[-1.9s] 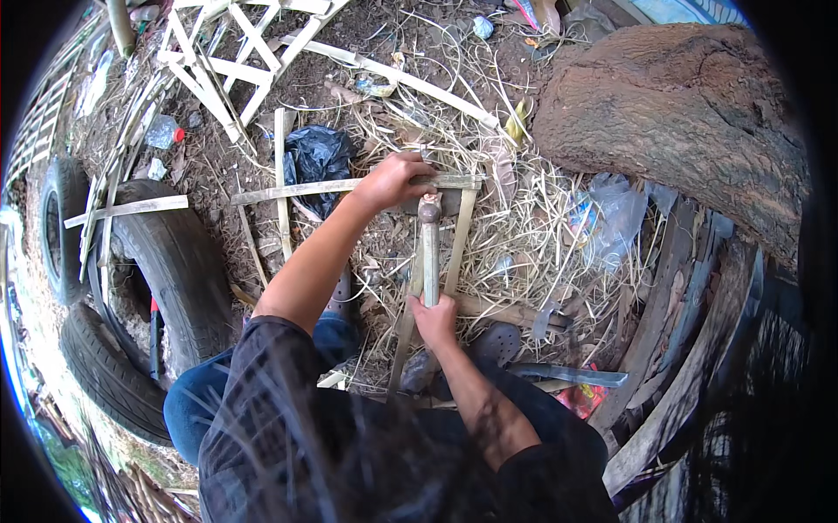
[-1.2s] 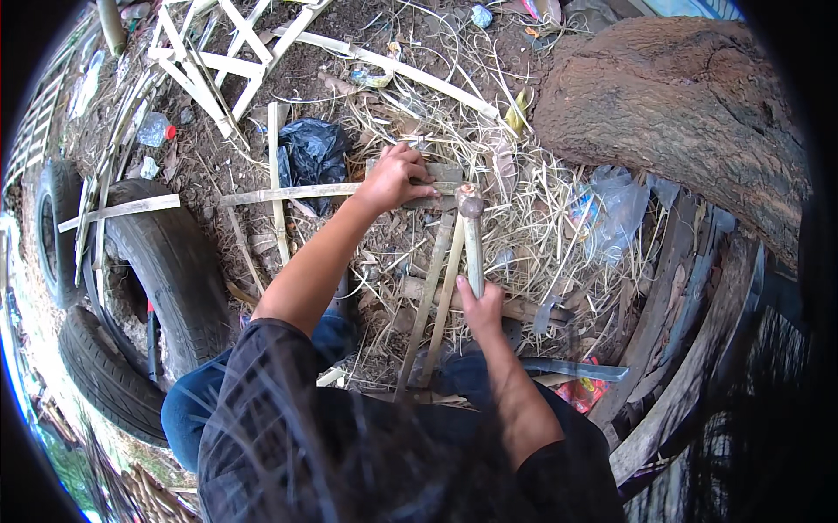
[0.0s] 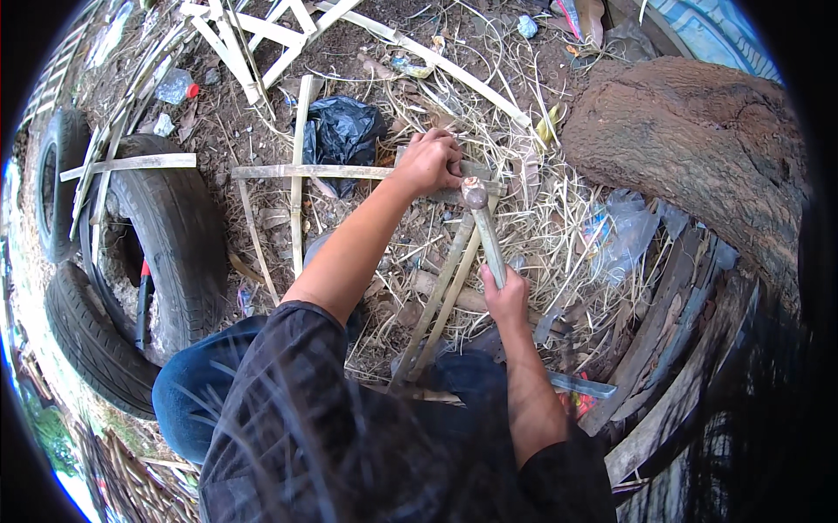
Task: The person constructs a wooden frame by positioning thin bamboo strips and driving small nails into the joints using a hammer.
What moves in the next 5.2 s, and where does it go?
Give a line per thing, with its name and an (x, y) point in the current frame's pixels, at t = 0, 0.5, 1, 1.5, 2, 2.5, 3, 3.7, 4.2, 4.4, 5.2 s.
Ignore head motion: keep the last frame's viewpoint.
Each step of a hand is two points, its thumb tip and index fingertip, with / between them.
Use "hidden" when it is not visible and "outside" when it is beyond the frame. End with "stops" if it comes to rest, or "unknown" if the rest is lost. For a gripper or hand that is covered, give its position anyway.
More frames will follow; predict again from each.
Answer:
hammer with pale handle: (487, 237) (486, 243) (490, 243) (490, 243) (479, 256) (503, 250) (495, 249) (488, 249) (489, 251) (486, 253) (494, 240)
nailed bamboo strip frame: (361, 173) (361, 178) (360, 177) (359, 175) (377, 176) (387, 174) stops
right hand: (484, 269)/(491, 273) (482, 274)/(490, 277) (482, 269)/(488, 273) (484, 270)/(492, 276) (483, 278)/(498, 279) (503, 272)/(518, 274) (505, 271)/(524, 270) (504, 268)/(522, 270) (505, 271)/(524, 271) (496, 274)/(515, 276) (504, 264)/(518, 268)

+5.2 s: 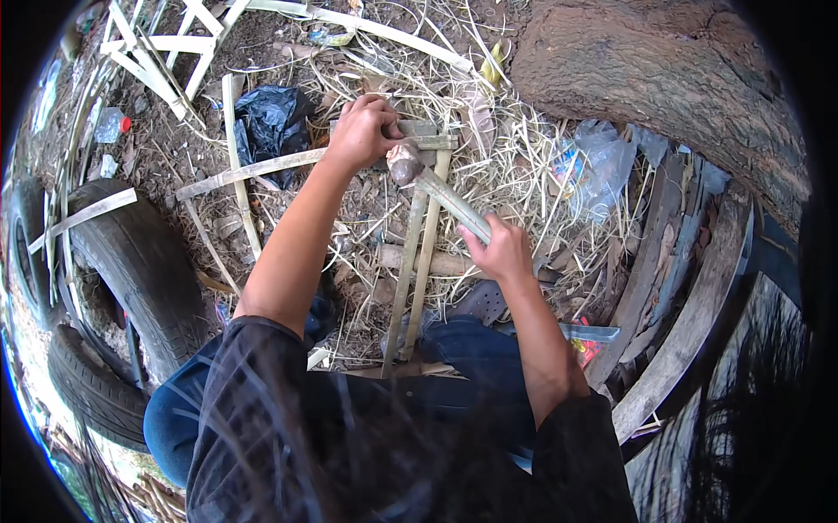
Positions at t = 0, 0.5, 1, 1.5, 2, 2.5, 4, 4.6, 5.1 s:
hammer with pale handle: (448, 199) (462, 199) (462, 201) (463, 194) (515, 178) (683, 328) (615, 385) (645, 378) (570, 244)
nailed bamboo strip frame: (312, 157) (330, 152) (336, 149) (335, 149) (331, 153) (315, 179) (423, 517) (379, 401) (312, 167)
left hand: (398, 140)/(391, 132) (410, 137)/(400, 129) (420, 143)/(406, 129) (418, 139)/(407, 129) (425, 155)/(409, 127) (424, 178)/(413, 154) (459, 514)/(467, 517) (446, 396)/(452, 380) (398, 166)/(397, 150)
right hand: (464, 225)/(483, 225) (479, 225)/(495, 223) (478, 224)/(493, 221) (477, 220)/(494, 221) (517, 213)/(523, 226) (656, 369)/(635, 382) (592, 394)/(595, 401) (597, 419)/(606, 423) (544, 302)/(552, 311)

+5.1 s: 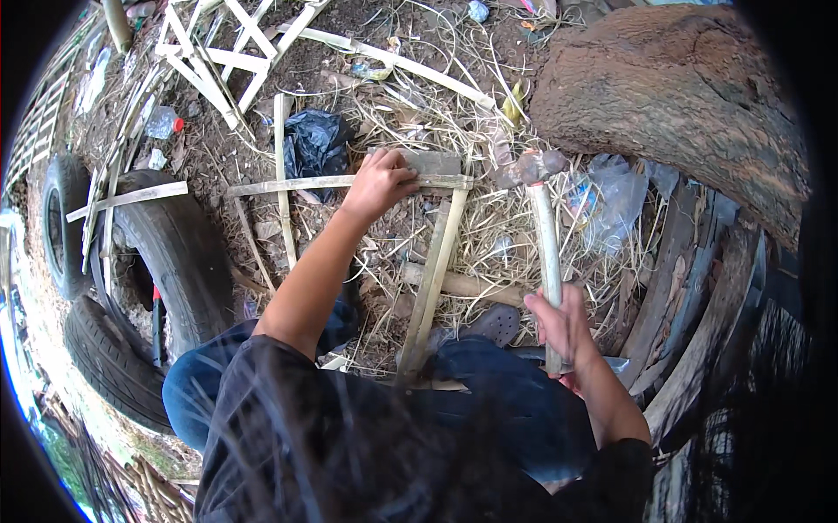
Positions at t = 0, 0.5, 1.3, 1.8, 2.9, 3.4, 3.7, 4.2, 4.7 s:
hammer with pale handle: (547, 248) (463, 216) (446, 223) (450, 235) (466, 224) (489, 206) (474, 211) (470, 221) (463, 220)
nailed bamboo strip frame: (343, 182) (323, 181) (309, 188) (308, 191) (312, 191) (324, 184) stops
left hand: (412, 187)/(412, 173) (396, 189)/(394, 173) (384, 197)/(384, 181) (384, 199)/(385, 182) (388, 198)/(384, 183) (397, 186)/(397, 177) (401, 186)/(403, 177) (398, 185)/(397, 180) (399, 191)/(394, 180)
right hand: (524, 297)/(532, 307) (461, 254)/(470, 255) (465, 259)/(471, 254) (464, 268)/(471, 262) (476, 259)/(481, 258) (495, 245)/(500, 245) (488, 248)/(493, 248) (483, 255)/(485, 252) (481, 255)/(485, 253)

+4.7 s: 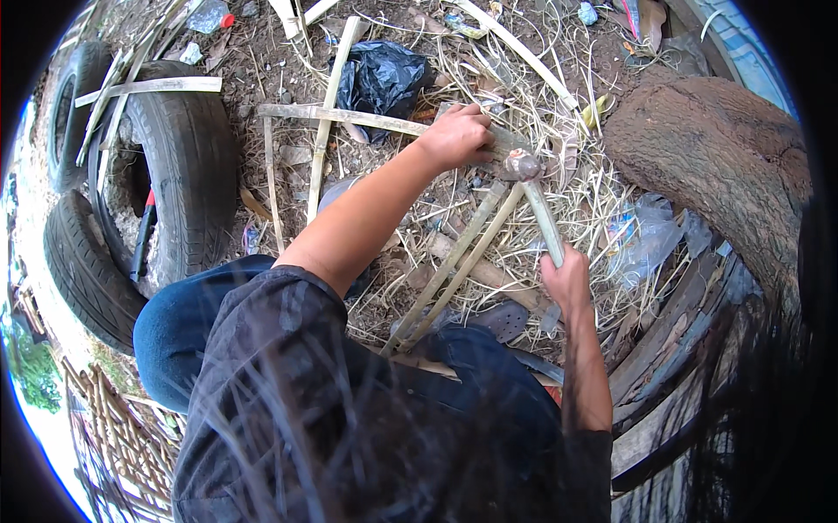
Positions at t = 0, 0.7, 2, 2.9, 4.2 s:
hammer with pale handle: (542, 216) (549, 222) (523, 204) (517, 206) (501, 215)
nailed bamboo strip frame: (398, 126) (390, 125) (419, 133) stops
right hand: (550, 258)/(552, 257) (543, 256)/(544, 252) (554, 252)/(565, 250) (555, 253)/(568, 247) (536, 257)/(549, 251)

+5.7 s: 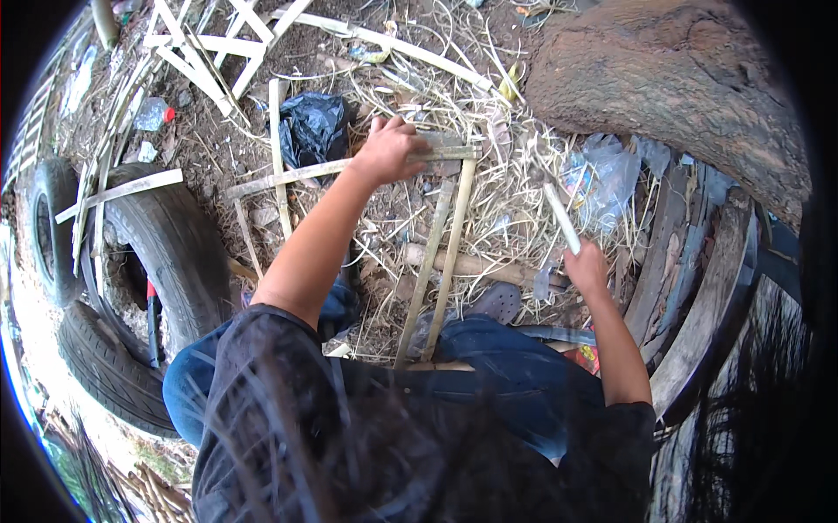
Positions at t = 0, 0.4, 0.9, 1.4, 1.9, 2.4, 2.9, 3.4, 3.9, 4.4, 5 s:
hammer with pale handle: (562, 218) (547, 235) (547, 235) (547, 235) (547, 235) (547, 235) (547, 235) (547, 235) (547, 235) (547, 235) (542, 223)
nailed bamboo strip frame: (343, 166) (353, 157) (361, 154) (354, 154) (358, 162) (422, 507) (447, 489) (455, 474) (452, 467) (394, 443) (374, 156)
left hand: (418, 166)/(427, 148) (431, 160)/(434, 142) (437, 155)/(431, 141) (433, 154)/(431, 140) (448, 161)/(430, 146) (485, 487)/(480, 494) (478, 472)/(462, 483) (474, 458)/(475, 472) (466, 457)/(463, 463) (403, 446)/(385, 431) (452, 157)/(443, 140)
right hand: (566, 250)/(576, 249) (482, 193)/(498, 169) (449, 146)/(456, 145) (448, 144)/(456, 145) (473, 164)/(486, 144) (581, 467)/(589, 456) (500, 485)/(529, 466) (504, 483)/(532, 457) (499, 477)/(530, 442) outside (565, 252)/(581, 242)

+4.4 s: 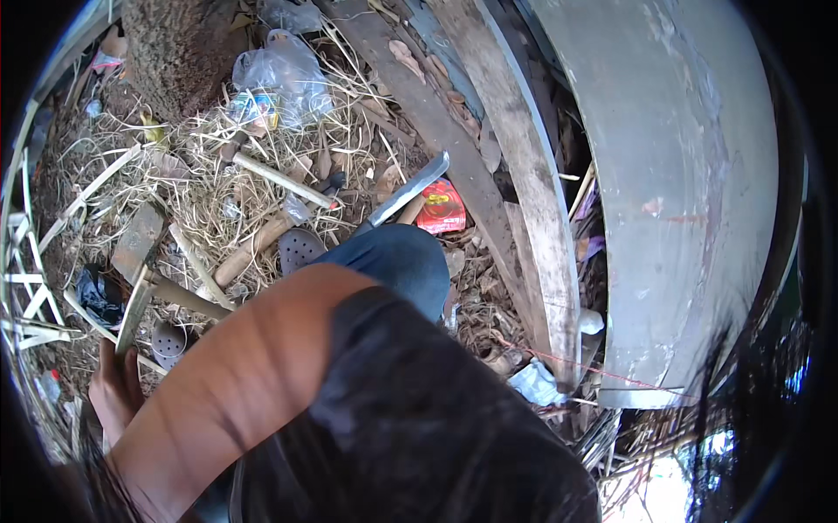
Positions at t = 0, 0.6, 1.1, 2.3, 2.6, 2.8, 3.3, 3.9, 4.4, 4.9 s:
hammer with pale handle: (279, 178) (330, 109) (328, 112) (224, 146) (225, 149) (228, 143) (228, 146) (241, 148) (240, 131) (238, 144)
nailed bamboo strip frame: (124, 343) (140, 178) (145, 183) (143, 194) (143, 196) (145, 195) (146, 202) (151, 207) (149, 203) (154, 200)
left hand: (127, 343)/(117, 334) (181, 138)/(172, 133) (180, 147)/(172, 143) (179, 153)/(168, 153) (178, 154)/(168, 154) (180, 154)/(169, 153) stops
right hand: (113, 394)/(98, 371) (333, 128)/(348, 109) (325, 135)/(343, 131) (216, 172)/(225, 178) (223, 169)/(234, 173) (218, 170)/(228, 173) (231, 168)/(241, 170) (237, 174)/(247, 177) (242, 154)/(252, 156) (235, 157)/(243, 155)

